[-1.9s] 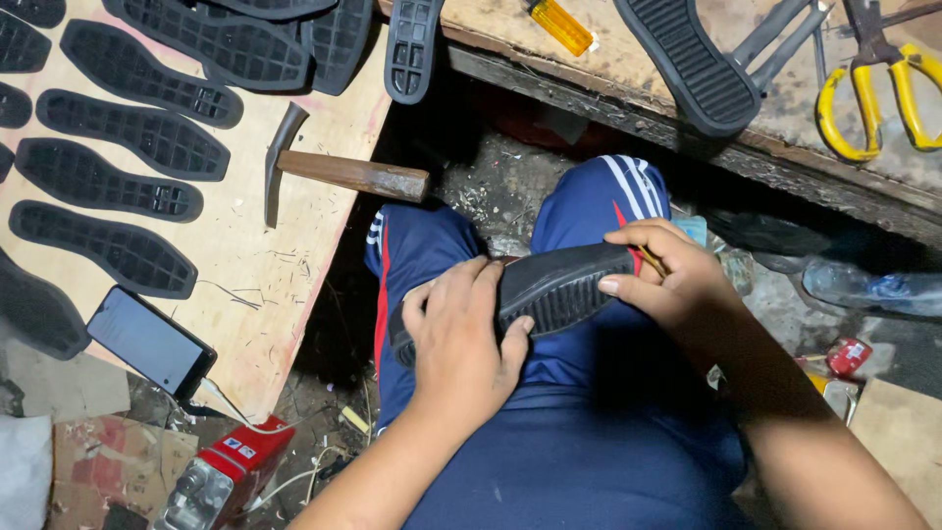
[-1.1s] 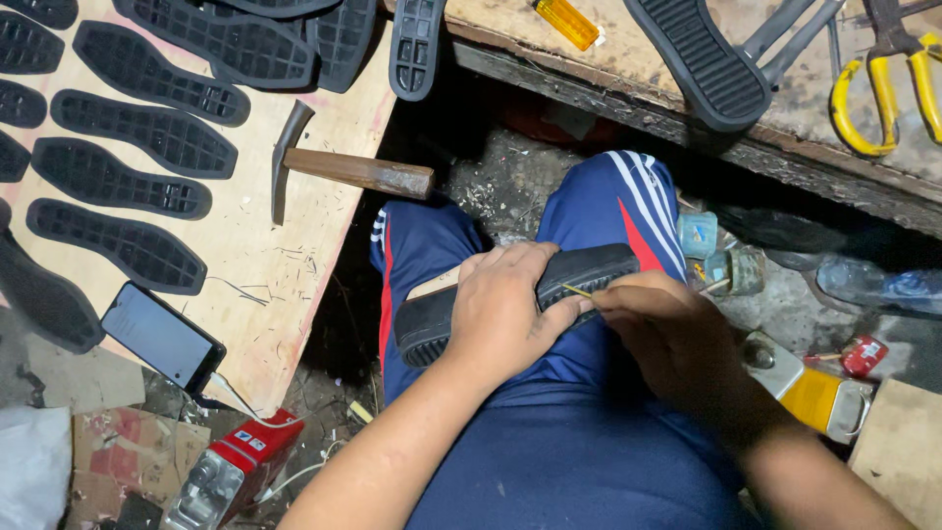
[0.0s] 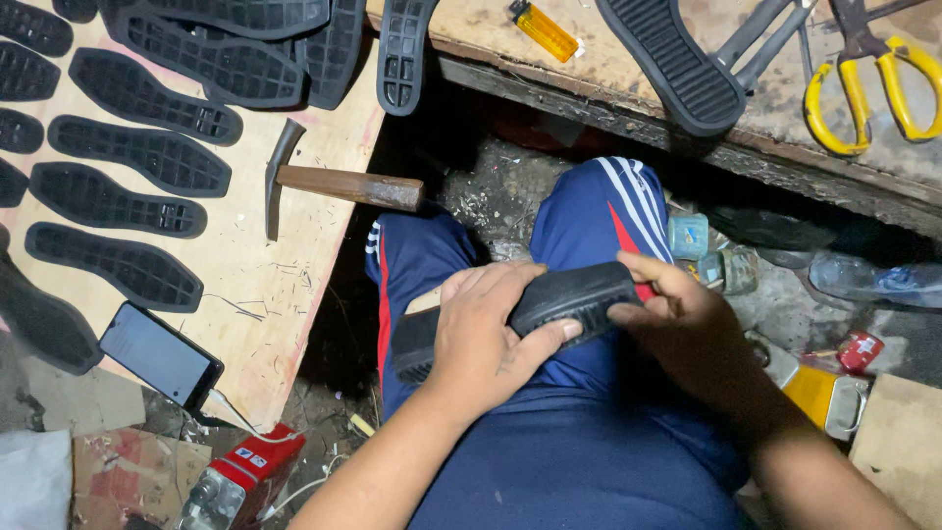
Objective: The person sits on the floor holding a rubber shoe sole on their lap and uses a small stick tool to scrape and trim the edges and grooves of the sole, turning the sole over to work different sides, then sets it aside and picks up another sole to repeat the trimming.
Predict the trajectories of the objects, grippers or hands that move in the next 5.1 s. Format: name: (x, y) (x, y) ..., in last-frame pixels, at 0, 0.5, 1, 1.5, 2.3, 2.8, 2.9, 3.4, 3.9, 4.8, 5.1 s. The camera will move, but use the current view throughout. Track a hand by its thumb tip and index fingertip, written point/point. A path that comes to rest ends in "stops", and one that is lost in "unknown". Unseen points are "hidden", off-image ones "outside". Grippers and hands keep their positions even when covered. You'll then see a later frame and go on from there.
black ribbed rubber sole: (527, 327) (514, 332) (551, 285) (557, 287) (564, 292) (559, 295) (559, 296) (558, 296) (490, 326) (520, 246) (526, 249)
black shoe on last with pink underside: (512, 302) (507, 293) (522, 275) (525, 279) (533, 281) (530, 284) (530, 285) (531, 283) (426, 277) (454, 243) (463, 250)
thin yellow stick tool: (625, 295) (646, 324) (697, 316) (610, 332) (611, 295) (643, 275) (647, 269) (647, 271) (634, 244) (613, 201) hidden
left hand: (571, 332)/(541, 273) (546, 371)/(520, 272) (600, 294)/(559, 240) (607, 294)/(566, 243) (602, 300)/(574, 245) (616, 303)/(577, 246) (617, 304)/(577, 245) (616, 300)/(573, 243) (482, 310)/(468, 248) (508, 303)/(473, 173) (469, 240)/(478, 174)
right hand: (619, 310)/(621, 264) (560, 333)/(566, 257) (738, 280)/(696, 278) (603, 354)/(597, 325) (637, 341)/(641, 311) (669, 322)/(666, 296) (678, 321)/(674, 294) (680, 323)/(676, 296) (656, 315)/(637, 288) (562, 216)/(547, 182) (575, 213)/(557, 183)

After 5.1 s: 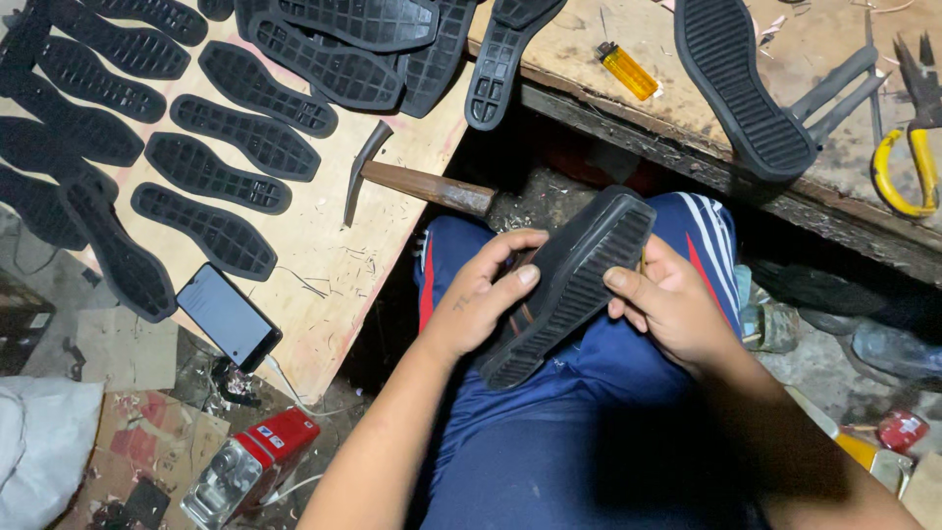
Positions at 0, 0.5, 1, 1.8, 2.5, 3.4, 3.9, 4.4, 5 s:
black ribbed rubber sole: (571, 289) (596, 297) (766, 323) (764, 270) (764, 270) (764, 270) (764, 270) (764, 270) (825, 270)
black shoe on last with pink underside: (533, 284) (542, 266) (487, 275) (514, 272) outside hidden hidden hidden hidden
left hand: (540, 279)/(547, 236) (543, 305)/(533, 238) (447, 241)/(494, 223) (450, 230)/(512, 202) (526, 222)/(525, 205) (542, 225)/(534, 205) (592, 229)/(579, 212) (686, 241)/(665, 194) (615, 242)/(587, 196)
right hand: (608, 270)/(598, 248) (634, 290)/(634, 270) (769, 272)/(753, 254) (706, 289)/(687, 267) outside outside unknown

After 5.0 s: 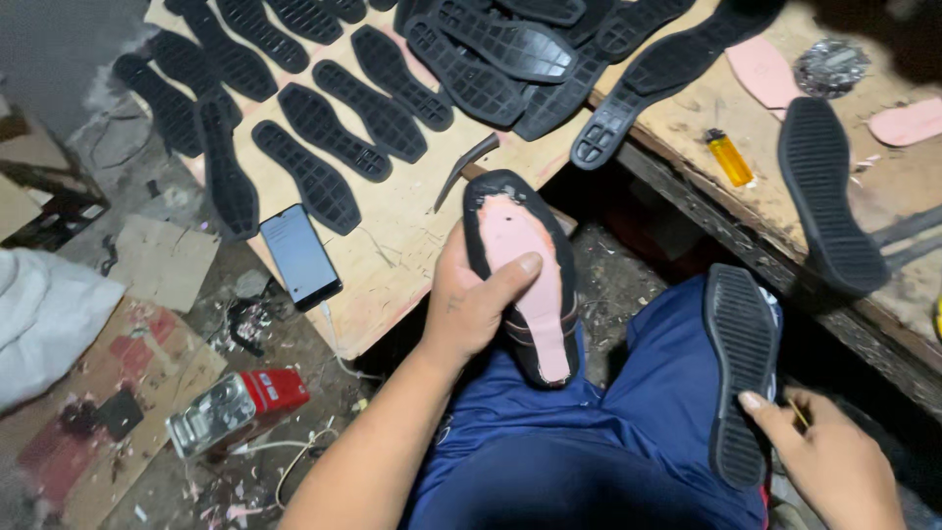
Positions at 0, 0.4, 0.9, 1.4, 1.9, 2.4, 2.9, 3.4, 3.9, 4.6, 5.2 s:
black ribbed rubber sole: (742, 371) (733, 369) (551, 285) (531, 299) (521, 281) (491, 254) (486, 254) (507, 252) (506, 257) (493, 270) (545, 279)
black shoe on last with pink underside: (525, 277) (518, 283) (491, 287) (482, 303) (490, 302) (471, 283) (476, 290) (479, 274) (477, 277) (536, 275) (510, 293)
thin yellow stick tool: (801, 417) hidden hidden hidden hidden (579, 360) (573, 360) hidden hidden hidden hidden
left hand: (534, 265)/(527, 226) (519, 263)/(513, 219) (455, 225)/(499, 203) (449, 233)/(495, 211) (493, 233)/(484, 199) (443, 192)/(445, 187) (485, 239)/(457, 208) (541, 274)/(483, 235) (538, 269)/(493, 242) (519, 292)/(530, 260) (534, 325)/(521, 247)
right hand: (755, 398)/(801, 397) (739, 376)/(742, 361) (582, 325)/(569, 319) (559, 339)/(549, 332) (554, 334)/(551, 326) (531, 367)/(549, 303) (527, 367)/(545, 307) (552, 367)/(578, 296) (559, 371)/(583, 303) (571, 401)/(578, 343) (579, 361)/(583, 296)

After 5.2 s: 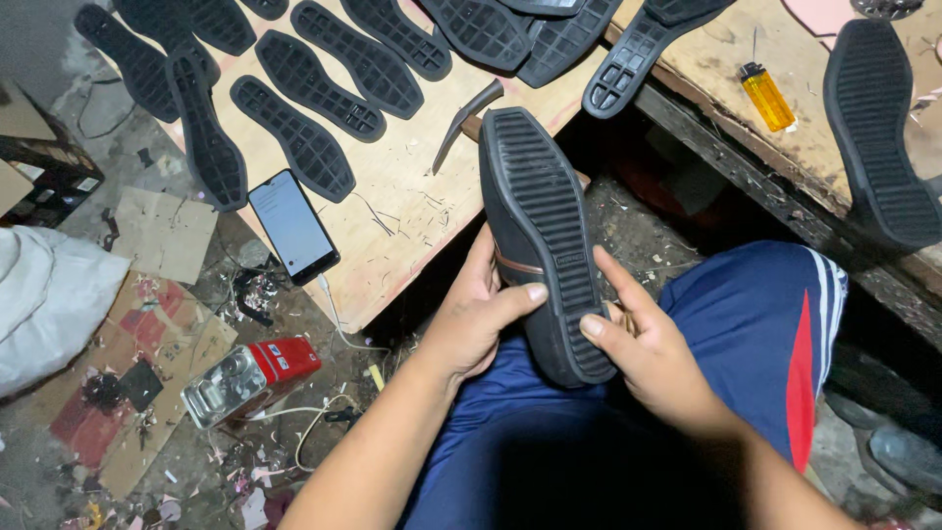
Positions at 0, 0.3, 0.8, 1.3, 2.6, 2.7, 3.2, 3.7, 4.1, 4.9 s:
black ribbed rubber sole: (553, 240) (549, 236) (545, 236) (547, 240) (527, 238) (528, 240) (533, 243) (539, 241) (539, 240) (530, 233)
black shoe on last with pink underside: (517, 258) (513, 257) (511, 257) (513, 251) (499, 268) (500, 270) (503, 275) (504, 249) stops
thin yellow stick tool: hidden (629, 335) hidden hidden (642, 361) (630, 353) (633, 360) (659, 325) (659, 337) (637, 371)
left hand: (543, 293)/(527, 206) (552, 297)/(529, 204) (549, 295)/(527, 217) (573, 274)/(543, 231) (561, 305)/(549, 217) (564, 308)/(546, 211) (570, 316)/(552, 217) (568, 274)/(560, 231) (566, 264)/(559, 234) (563, 260)/(534, 226)
right hand: (591, 326)/(595, 257) (587, 331)/(596, 260) (582, 335)/(594, 258) (602, 328)/(597, 267) (616, 365)/(619, 328) (608, 365)/(610, 326) (617, 367)/(614, 342) (636, 326)/(629, 320) (632, 343)/(633, 343) (613, 374)/(610, 359)

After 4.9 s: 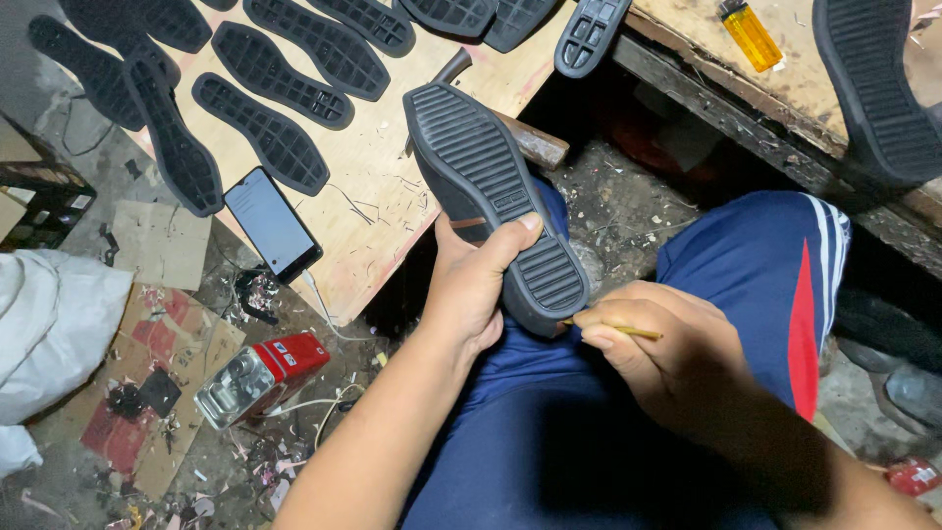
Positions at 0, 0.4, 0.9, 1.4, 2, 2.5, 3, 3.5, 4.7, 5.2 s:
black ribbed rubber sole: (497, 199) (492, 192) (488, 194) (488, 192) (464, 205) (497, 243) (523, 241) (535, 237) (516, 261) (506, 225)
black shoe on last with pink underside: (467, 215) (462, 216) (459, 222) (461, 223) (443, 239) (470, 281) (482, 254) (495, 249) (484, 297) (477, 253)
thin yellow stick tool: (615, 328) (610, 335) (587, 344) (554, 319) (582, 314) (581, 287) (592, 290) (594, 284) hidden hidden
left hand: (533, 223)/(503, 192) (531, 220)/(489, 187) (533, 225)/(460, 192) (538, 235)/(456, 194) (498, 259)/(477, 185) (528, 305)/(482, 204) (503, 278)/(503, 194) (514, 276)/(505, 191) (517, 234)/(493, 162) (473, 145)/(488, 128)
right hand: (591, 333)/(589, 319) (588, 345)/(583, 322) (568, 354)/(562, 328) (541, 335)/(535, 310) (608, 329)/(602, 319) (537, 315)/(546, 247) (552, 312)/(566, 225) (564, 306)/(575, 222) (552, 324)/(555, 242) (545, 279)/(536, 223)

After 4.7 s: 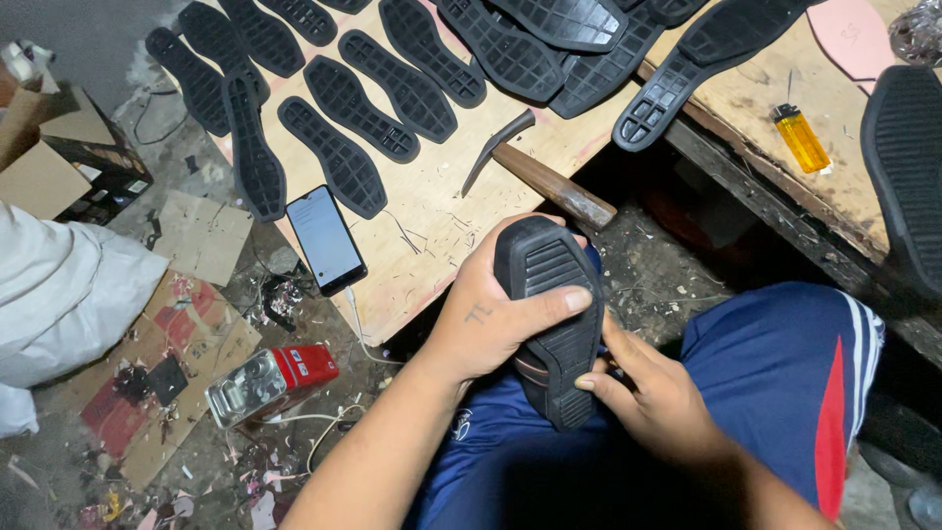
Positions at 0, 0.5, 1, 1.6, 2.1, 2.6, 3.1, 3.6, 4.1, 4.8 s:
black ribbed rubber sole: (564, 321) (557, 284) (553, 285) (544, 288) (546, 318) (554, 323) (560, 325) (602, 341) (609, 342) (587, 347)
black shoe on last with pink underside: (527, 350) (525, 306) (521, 309) (514, 312) (513, 283) (525, 282) (533, 281) (587, 296) (595, 302) (573, 302)
thin yellow stick tool: hidden hidden (605, 303) (601, 318) (616, 381) (618, 393) (621, 395) (718, 357) (690, 372) (701, 362)
left hand: (579, 301)/(561, 228) (539, 207)/(554, 193) (535, 206)/(537, 192) (525, 215)/(531, 194) (539, 306)/(564, 236) (568, 314)/(571, 257) (572, 305)/(576, 263) (631, 339)/(632, 286) (625, 351)/(640, 291) (615, 346)/(621, 296)
right hand: (584, 386)/(599, 307) (586, 341)/(584, 286) (553, 326)/(573, 284) (547, 338)/(565, 285) (566, 360)/(586, 325) (565, 373)/(609, 302) (575, 378)/(608, 296) (750, 390)/(729, 355) (684, 380)/(680, 356) (698, 378)/(699, 348)

